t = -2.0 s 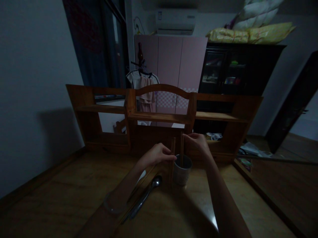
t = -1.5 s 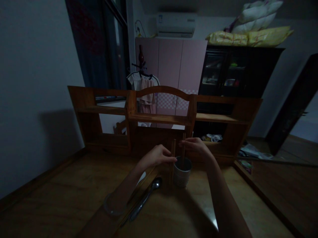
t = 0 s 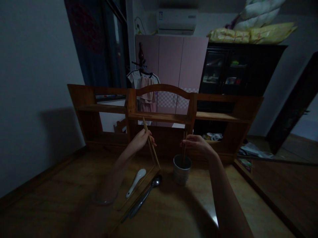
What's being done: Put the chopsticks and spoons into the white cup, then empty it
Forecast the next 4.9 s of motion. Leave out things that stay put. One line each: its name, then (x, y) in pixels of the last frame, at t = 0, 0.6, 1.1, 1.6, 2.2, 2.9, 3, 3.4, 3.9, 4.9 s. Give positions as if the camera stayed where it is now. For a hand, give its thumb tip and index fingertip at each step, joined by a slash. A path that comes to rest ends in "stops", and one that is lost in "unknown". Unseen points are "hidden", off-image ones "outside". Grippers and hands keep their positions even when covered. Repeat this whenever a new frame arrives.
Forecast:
pair of light wooden chopsticks: (152, 144) (159, 142) (146, 148) (143, 163) (166, 152) (172, 165) (172, 165) (172, 165) (171, 166) (172, 168)
single light wooden chopstick: (184, 150) (181, 138) (184, 146) (189, 145) (181, 161) (175, 166) stops
left hand: (154, 130)/(152, 134) (178, 145)/(176, 144) (158, 152)/(155, 152) (162, 160)/(154, 162) (177, 150)/(179, 145) (179, 163)/(179, 159) (179, 164)/(179, 161) (179, 166)/(179, 163) (179, 169)/(179, 164) (180, 170)/(178, 165)
right hand: (184, 141)/(185, 142) (185, 127)/(186, 125) (188, 126)/(187, 125) (192, 126)/(192, 125) (177, 139)/(175, 138) (176, 153)/(176, 147) (176, 156)/(174, 152) (175, 154)/(175, 154) (173, 156)/(174, 154) (172, 154)/(176, 153)

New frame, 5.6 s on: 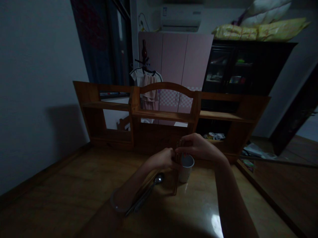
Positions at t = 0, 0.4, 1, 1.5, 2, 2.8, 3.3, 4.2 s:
pair of light wooden chopsticks: (176, 169) (176, 169) (152, 134) (149, 136) (184, 172) (188, 169) (187, 170) (185, 170)
single light wooden chopstick: (178, 165) (184, 149) (177, 191) (164, 194) (172, 207) stops
left hand: (183, 171)/(180, 165) (184, 171)/(179, 168) (158, 131)/(154, 130) (155, 133)/(153, 132) (192, 170)/(192, 169) (192, 168)/(192, 168) (192, 168)/(192, 165) (191, 166)/(188, 168)
right hand: (178, 150)/(181, 151) (191, 126)/(192, 129) (166, 155)/(169, 152) (159, 159)/(160, 155) (183, 148)/(182, 146) (192, 159)/(189, 158) (191, 158)/(189, 158) (188, 157)/(187, 156)

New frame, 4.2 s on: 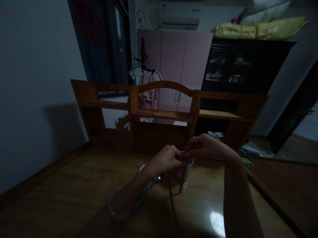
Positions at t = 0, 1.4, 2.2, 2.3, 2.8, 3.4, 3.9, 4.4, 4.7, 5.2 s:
pair of light wooden chopsticks: (184, 169) (184, 168) (198, 131) (201, 128) (183, 146) (178, 149) (178, 148) (178, 146) stops
single light wooden chopstick: (144, 180) (144, 180) (144, 180) (144, 180) (144, 180) (144, 180) (144, 180) (144, 180) (144, 180) (146, 171)
left hand: (190, 165)/(187, 167) (190, 161)/(184, 167) (184, 138)/(185, 141) (175, 128)/(178, 133) (164, 123)/(168, 129) (160, 123)/(162, 131) (158, 129)/(159, 135) (155, 164)/(154, 157) (156, 166)/(155, 160) (158, 158)/(156, 159)
right hand: (188, 155)/(187, 155) (186, 154)/(185, 154) (210, 129)/(207, 129) (223, 122)/(220, 121) (185, 139)/(186, 142) (180, 141)/(182, 143) (180, 140)/(183, 145) (184, 135)/(186, 141) stops

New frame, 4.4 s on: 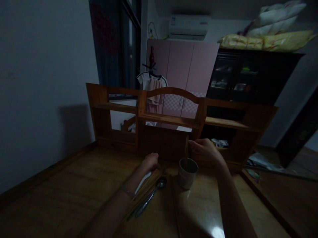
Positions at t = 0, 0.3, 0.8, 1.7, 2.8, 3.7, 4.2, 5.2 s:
single light wooden chopstick: (175, 211) (175, 211) (175, 211) hidden (179, 189) (177, 191) (178, 190) (177, 187)
single light wooden chopstick: (148, 187) (150, 185) (152, 175) (137, 162) (172, 194) (184, 190) (190, 189) (181, 183)
left hand: (159, 169)/(158, 162) (160, 172)/(158, 165) (162, 163)/(160, 164) (163, 144)/(161, 143) (183, 170)/(181, 169) (189, 171)/(182, 172) (190, 171)/(179, 174) (186, 164)/(175, 169)
right hand: (190, 141)/(191, 148) (191, 141)/(193, 148) (190, 141)/(191, 148) (176, 199)/(165, 184) (184, 179)/(180, 180) (180, 182)/(182, 184) (181, 184)/(186, 185) (178, 181)/(181, 181)

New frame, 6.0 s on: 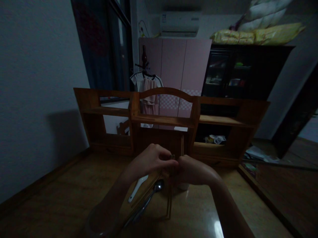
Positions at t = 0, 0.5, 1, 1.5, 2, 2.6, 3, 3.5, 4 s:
single light wooden chopstick: (171, 189) (173, 190) (171, 174) (204, 145) (193, 155) (191, 156) (191, 156) (194, 144) (194, 144)
single light wooden chopstick: (169, 189) (170, 190) (169, 174) (203, 144) (192, 155) (189, 155) (190, 155) (192, 144) (192, 144)
left hand: (179, 164)/(168, 169) (177, 163)/(169, 167) (176, 157)/(174, 148) (164, 137)/(164, 140) (165, 138)/(164, 142) (166, 140)/(165, 145) (165, 140)/(165, 145) (164, 142)/(163, 146) unknown
right hand: (174, 183)/(175, 180) (171, 180)/(173, 182) (171, 163)/(170, 164) (209, 137)/(208, 138) (190, 151)/(189, 150) (187, 156)/(188, 155) (187, 155)/(187, 156) (189, 148)/(190, 152) (198, 147)/(199, 150)

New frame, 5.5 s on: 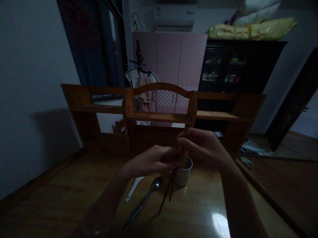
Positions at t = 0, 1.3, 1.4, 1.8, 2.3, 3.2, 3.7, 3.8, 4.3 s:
pair of dark wooden chopsticks: (173, 175) (180, 177) (180, 177) (177, 178) (176, 180) stops
left hand: (181, 167)/(185, 165) (182, 158)/(185, 161) (182, 158)/(185, 162) (182, 157)/(187, 154) (182, 158)/(186, 158) (177, 158)/(181, 151) (175, 159)/(181, 155) (175, 159)/(181, 157) (174, 158)/(180, 158)
right hand: (181, 141)/(178, 141) (181, 164)/(183, 167) (181, 164)/(183, 167) (179, 163)/(182, 166) (180, 165)/(182, 168) (175, 166)/(179, 170) stops

